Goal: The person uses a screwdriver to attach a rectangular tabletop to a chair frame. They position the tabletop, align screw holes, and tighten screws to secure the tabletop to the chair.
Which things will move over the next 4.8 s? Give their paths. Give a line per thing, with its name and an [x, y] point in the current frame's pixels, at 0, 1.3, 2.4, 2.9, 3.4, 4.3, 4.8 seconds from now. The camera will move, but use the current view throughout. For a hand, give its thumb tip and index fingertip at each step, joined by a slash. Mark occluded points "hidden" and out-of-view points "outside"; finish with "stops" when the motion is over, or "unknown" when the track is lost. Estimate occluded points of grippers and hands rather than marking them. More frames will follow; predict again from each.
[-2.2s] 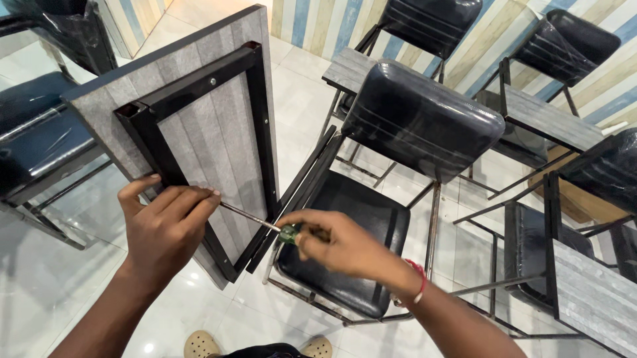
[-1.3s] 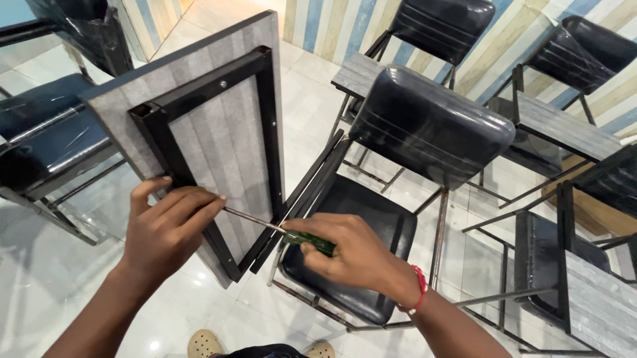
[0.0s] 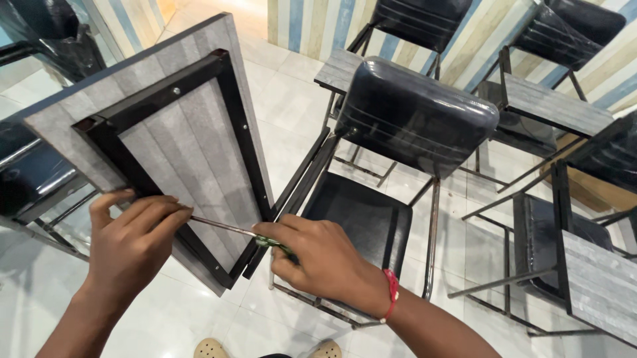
green-handled screwdriver: [255, 237] [253, 242] [258, 244] [259, 241] [259, 253] [256, 244] [257, 252]
right hand: [284, 255]/[261, 231] [280, 264]/[256, 237] [280, 264]/[264, 241] [279, 251]/[264, 231] [274, 254]/[261, 257] [282, 261]/[256, 238] [281, 257]/[263, 250]

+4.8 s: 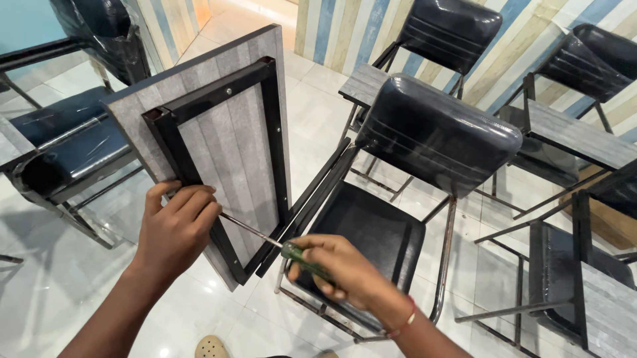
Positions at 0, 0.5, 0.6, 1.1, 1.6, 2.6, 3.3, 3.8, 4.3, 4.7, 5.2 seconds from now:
green-handled screwdriver: [283, 248] [316, 257] [325, 244] [329, 201] [324, 197] [329, 192] [336, 177] [341, 170] stops
left hand: [207, 207]/[212, 209] [255, 207]/[258, 207] [270, 205]/[267, 196] [286, 155]/[293, 159] [284, 146]/[290, 146] [286, 144]/[288, 142] [278, 140]/[282, 144] [270, 139]/[278, 144] [270, 136]/[280, 140] [271, 139]/[278, 142] [267, 143]/[278, 142]
right hand: [306, 254]/[288, 246] [337, 259]/[326, 267] [344, 251]/[332, 256] [336, 214]/[335, 206] [334, 210]/[332, 202] [342, 202]/[334, 197] [346, 184]/[337, 184] [352, 179]/[345, 167] [354, 174]/[340, 177] [352, 183]/[346, 164] [355, 191]/[342, 168]

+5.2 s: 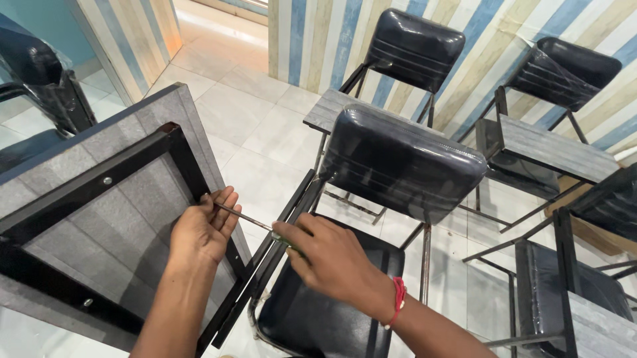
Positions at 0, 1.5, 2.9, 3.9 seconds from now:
green-handled screwdriver: [273, 232] [267, 237] [272, 254] [316, 320]
left hand: [206, 197]/[219, 193] [207, 203]/[219, 190] [211, 197]/[223, 190] [219, 292]/[235, 282]
right hand: [295, 253]/[279, 228] [284, 243]/[276, 227] [290, 262]/[282, 265] [320, 330]/[320, 328]

